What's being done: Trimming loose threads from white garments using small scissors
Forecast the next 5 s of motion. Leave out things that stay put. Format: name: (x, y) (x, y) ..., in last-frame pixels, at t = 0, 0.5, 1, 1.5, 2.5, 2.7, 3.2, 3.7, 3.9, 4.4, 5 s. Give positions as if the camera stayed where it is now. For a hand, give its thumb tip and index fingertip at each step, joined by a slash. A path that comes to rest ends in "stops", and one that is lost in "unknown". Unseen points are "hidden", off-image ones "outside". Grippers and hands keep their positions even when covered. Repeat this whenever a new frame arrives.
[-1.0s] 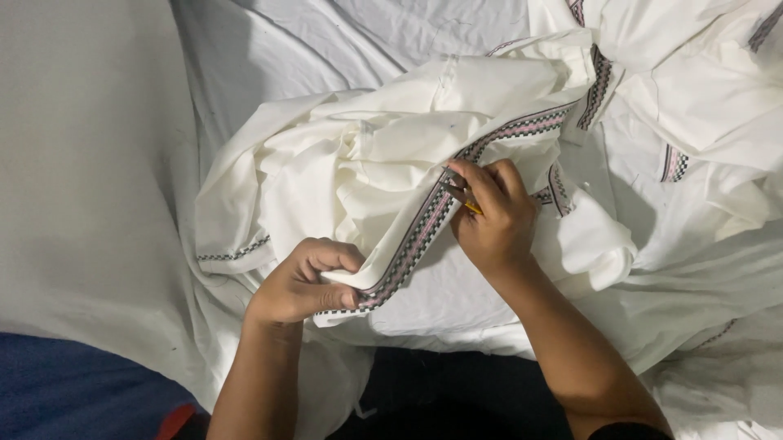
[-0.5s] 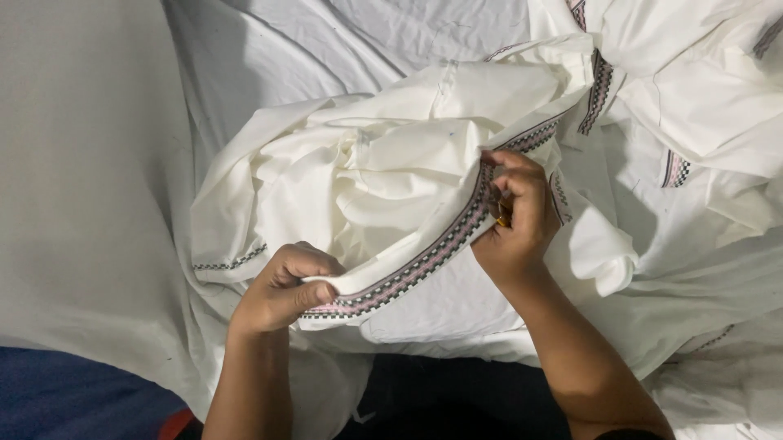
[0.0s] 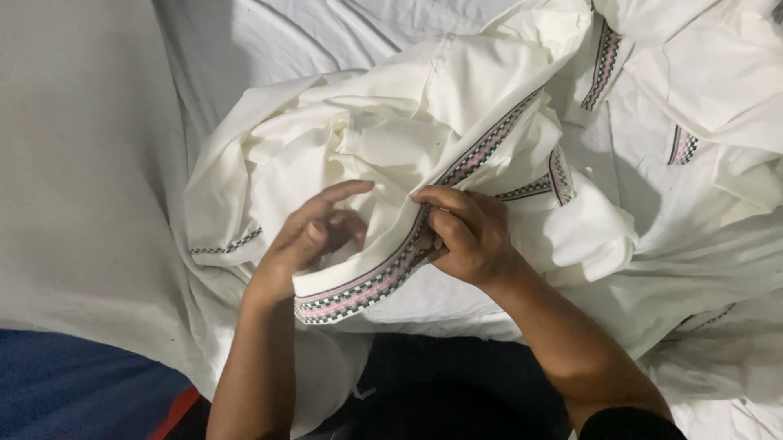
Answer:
white garment with pink and black patterned trim: (391, 177) (387, 167) (380, 168) (391, 173) (353, 195) (377, 199) (388, 204) (384, 204) (383, 207) (375, 205) (369, 218)
small yellow-handled thread scissors: (434, 251) (407, 267) (475, 165) (569, 131) (564, 257) (382, 366) (369, 397) (434, 293) (473, 289) (549, 330) (499, 290)
left hand: (318, 228)/(368, 188) (321, 240)/(380, 207) (310, 237)/(371, 222) (290, 239)/(376, 240) (52, 236)/(35, 240) (145, 249)/(131, 222) (385, 298)/(391, 283) (359, 279)/(366, 274) (342, 279)/(348, 272) (331, 264)/(343, 251) (367, 324)/(377, 324)
right hand: (407, 211)/(432, 223) (381, 250)/(376, 225) (465, 147)/(466, 119) (535, 113)/(528, 109) (518, 250)/(516, 246) (395, 339)/(378, 344) (372, 390)/(345, 375) (408, 279)/(419, 266) (449, 260)/(449, 263) (505, 319)/(510, 316) (455, 269)/(472, 252)

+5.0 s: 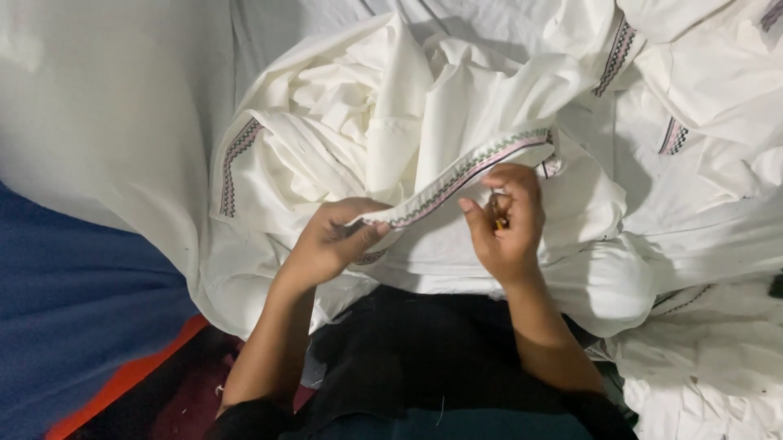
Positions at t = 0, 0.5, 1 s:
white garment with pink and black patterned trim: (404, 141) (418, 136) (363, 94)
small yellow-handled thread scissors: (499, 218) (546, 136) (542, 158)
left hand: (390, 229)/(399, 229) (391, 244)/(361, 153) (237, 5)/outside
right hand: (465, 198)/(482, 184) (512, 121)/(522, 121) (497, 154)/(537, 128)

